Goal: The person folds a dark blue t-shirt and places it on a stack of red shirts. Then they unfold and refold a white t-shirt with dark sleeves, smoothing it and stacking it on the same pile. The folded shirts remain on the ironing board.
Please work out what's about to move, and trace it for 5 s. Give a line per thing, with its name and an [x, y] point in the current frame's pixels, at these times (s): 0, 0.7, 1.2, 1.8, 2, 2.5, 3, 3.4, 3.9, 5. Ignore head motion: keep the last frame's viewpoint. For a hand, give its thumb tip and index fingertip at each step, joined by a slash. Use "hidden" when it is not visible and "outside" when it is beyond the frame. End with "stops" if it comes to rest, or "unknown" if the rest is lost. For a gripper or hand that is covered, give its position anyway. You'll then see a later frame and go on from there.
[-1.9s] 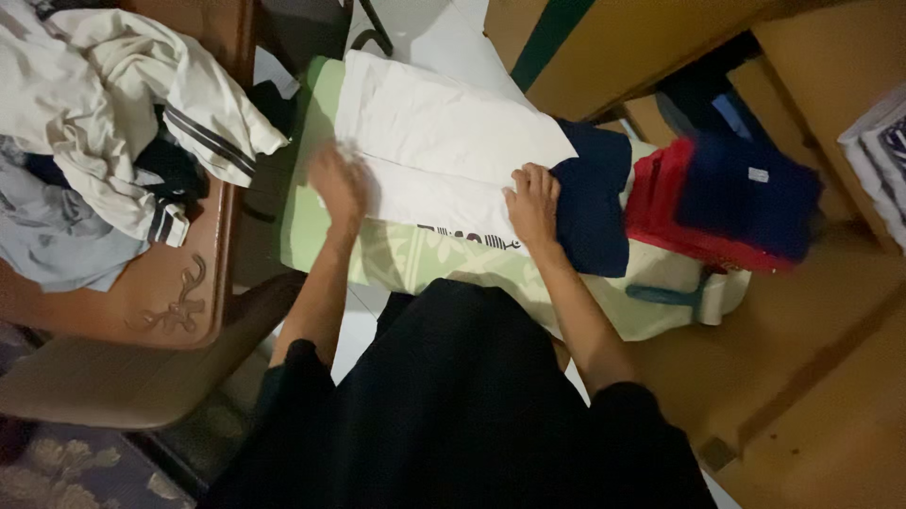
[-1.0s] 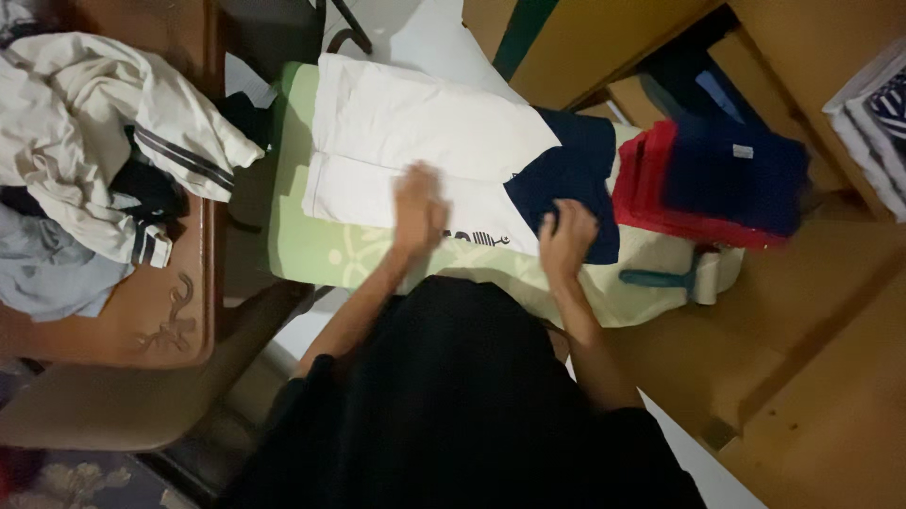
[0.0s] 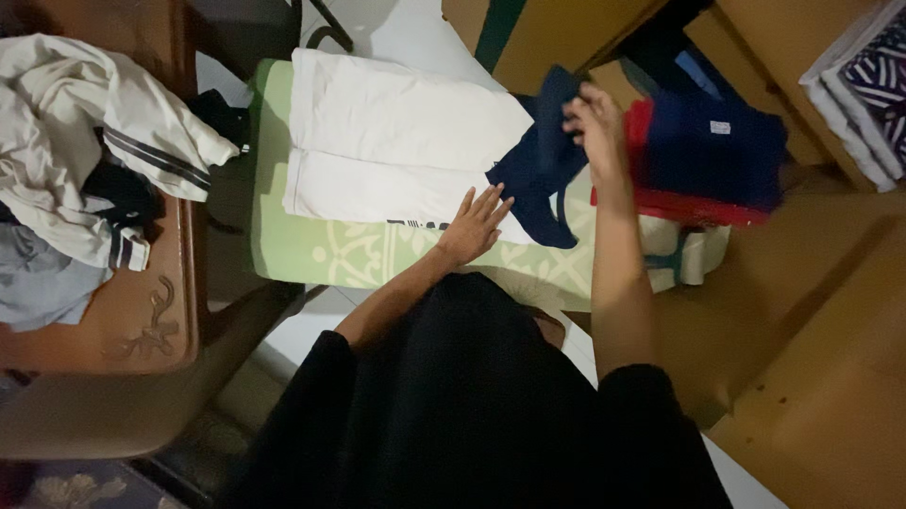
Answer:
left hand: [499, 233]/[510, 199] [499, 234]/[508, 199] [499, 235]/[507, 202] [500, 235]/[506, 200] [500, 235]/[507, 200] [503, 233]/[508, 198] [509, 204]/[521, 170] [507, 178]/[502, 159] [495, 161]/[493, 157] [574, 147]/[547, 125]
right hand: [579, 108]/[579, 106] [555, 212]/[561, 218] [571, 206]/[580, 205] [564, 249]/[583, 215] [573, 254]/[585, 215] [573, 239]/[586, 233] [522, 205]/[531, 177] [559, 191]/[584, 175] [586, 189]/[592, 190] [571, 177]/[577, 168]

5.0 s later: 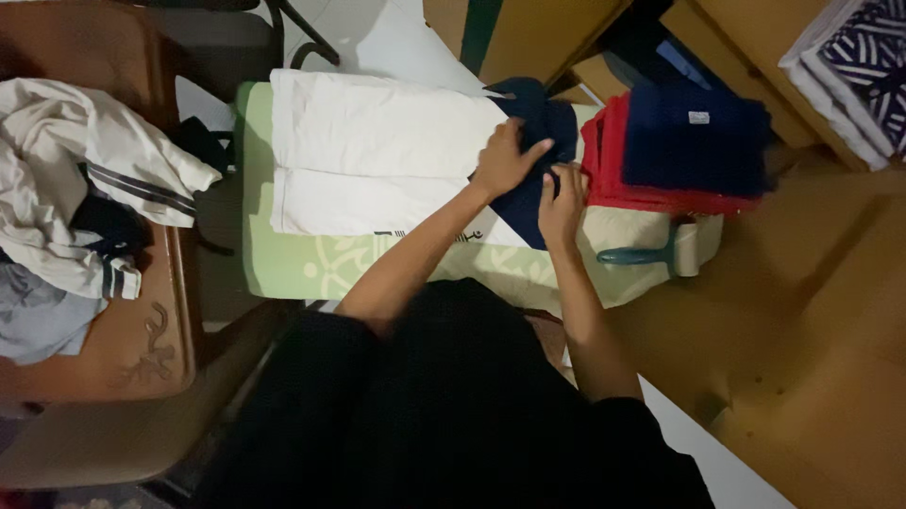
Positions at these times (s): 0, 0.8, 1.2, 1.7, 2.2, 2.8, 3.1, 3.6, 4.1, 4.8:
left hand: [547, 145]/[520, 125] [510, 135]/[504, 133] [478, 161]/[473, 159] [498, 124]/[501, 133] [486, 142]/[475, 133] [377, 145]/[387, 136] [344, 171]/[352, 157] [401, 153]/[403, 149] [326, 171]/[310, 171] [324, 192]/[301, 189]
right hand: [546, 175]/[552, 166] [500, 210]/[505, 181] [520, 216]/[526, 203] [528, 214]/[531, 204] [531, 210]/[534, 201] [531, 218]/[534, 209] [527, 222]/[526, 208] [526, 224]/[519, 214] [517, 227]/[514, 218] [523, 222]/[533, 215]

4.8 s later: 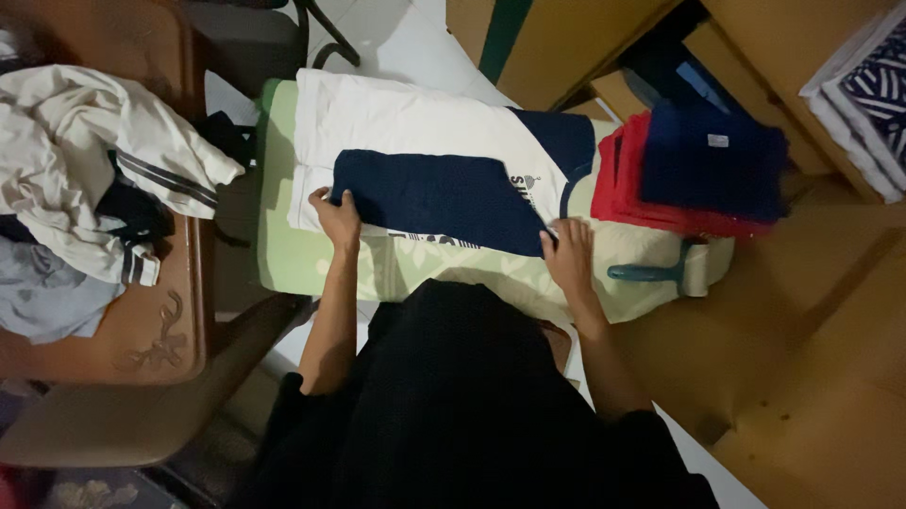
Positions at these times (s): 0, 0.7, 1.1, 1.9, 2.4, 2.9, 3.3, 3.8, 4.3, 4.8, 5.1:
left hand: [346, 192]/[323, 189] [350, 181]/[327, 170] [505, 167]/[505, 147] [482, 164]/[478, 138] [409, 179]/[387, 150] [403, 170]/[379, 143] [429, 154]/[413, 129] [428, 154]/[411, 133] [433, 153]/[416, 128] [450, 137]/[456, 95] [453, 140]/[465, 127]
right hand: [543, 232]/[553, 226] [554, 241]/[561, 232] [531, 216]/[544, 208] [540, 213]/[548, 199] [475, 201]/[496, 163] [524, 171]/[539, 150] [573, 119]/[599, 109] [578, 118]/[597, 116] [573, 126]/[571, 117] [563, 181]/[552, 171] [557, 197]/[550, 189]

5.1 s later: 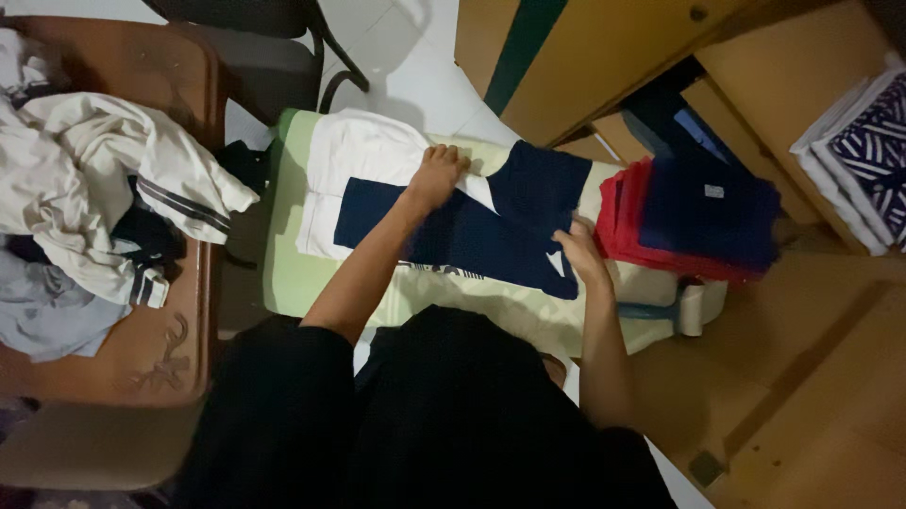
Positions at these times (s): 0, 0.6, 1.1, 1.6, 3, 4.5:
left hand: [454, 173]/[468, 162] [404, 179]/[411, 165] [365, 190]/[358, 165] [364, 207]/[336, 174] [398, 195]/[390, 174] [370, 185]/[351, 165]
right hand: [553, 234]/[547, 226] [559, 232]/[562, 199] [556, 198]/[564, 192] [577, 217]/[581, 179] [529, 276]/[529, 281] [565, 227]/[571, 232]

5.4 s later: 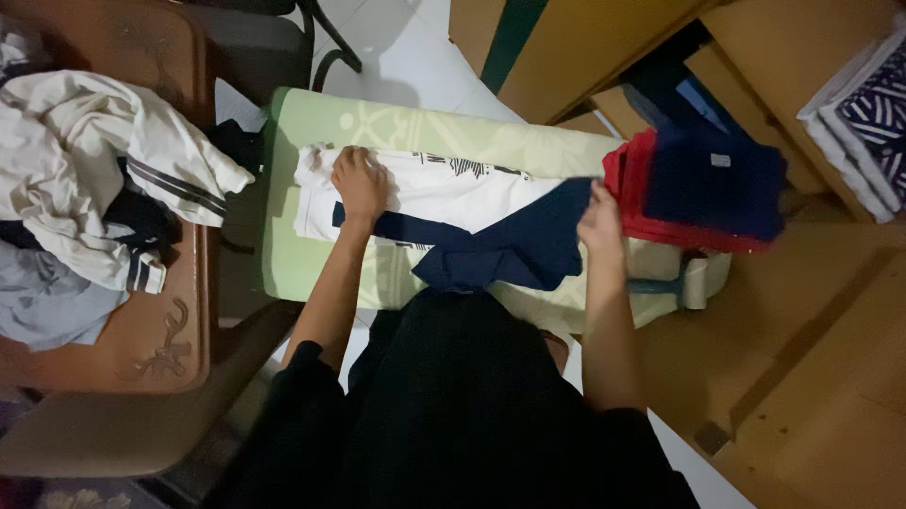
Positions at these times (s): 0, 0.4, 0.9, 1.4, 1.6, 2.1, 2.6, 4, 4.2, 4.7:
left hand: [380, 168]/[364, 149] [352, 162]/[346, 147] [332, 137]/[325, 131] [319, 153]/[297, 141] [314, 151]/[302, 152] [440, 216]/[442, 207] [488, 257]/[479, 235] [445, 190]/[459, 198] [458, 181]/[466, 185] [448, 170]/[455, 167]
right hand: [595, 183]/[591, 181] [572, 187]/[575, 188] [588, 163]/[598, 162] [575, 178]/[590, 171] [570, 173]/[583, 165] [580, 224]/[579, 224] [542, 260]/[563, 243] [572, 200]/[580, 203] [568, 177]/[584, 172] [572, 168]/[573, 155]

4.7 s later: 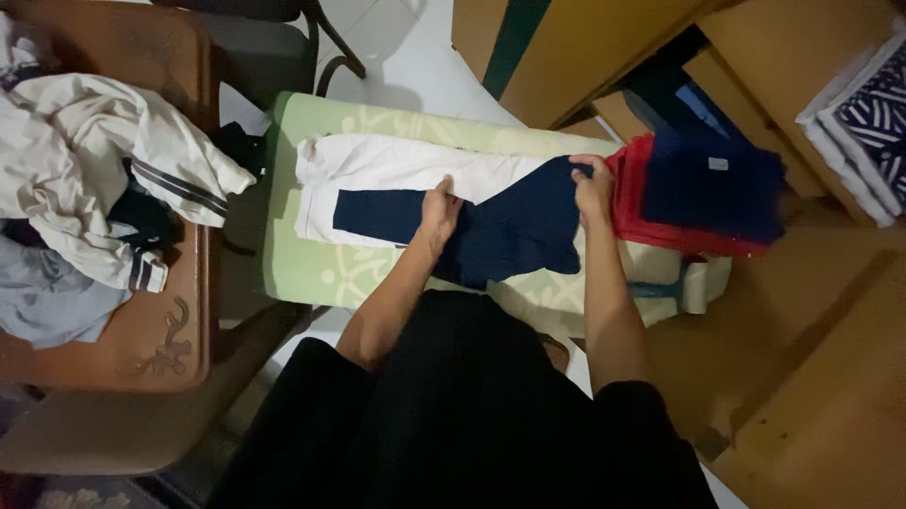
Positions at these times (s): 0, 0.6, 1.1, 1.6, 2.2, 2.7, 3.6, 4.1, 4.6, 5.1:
white t-shirt with navy sleeves: [444, 201] [445, 203] [440, 203] [428, 200] [428, 199] [422, 196] [429, 198] stops
left hand: [446, 176]/[454, 173] [363, 169]/[357, 179] [296, 145]/[289, 152] [302, 124]/[284, 135] [290, 131]/[292, 125] [297, 148]/[294, 125] [311, 130]/[308, 122] [295, 117]/[286, 130] [294, 138]/[280, 123] [308, 153]/[288, 152]
right hand: [570, 175]/[571, 162] [573, 167]/[580, 147] [487, 178]/[491, 154] [393, 195]/[386, 163] [399, 192]/[394, 160] [408, 178]/[404, 171] [487, 157]/[490, 148] [494, 153]/[496, 150] [488, 156]/[491, 144] [436, 186]/[436, 178]

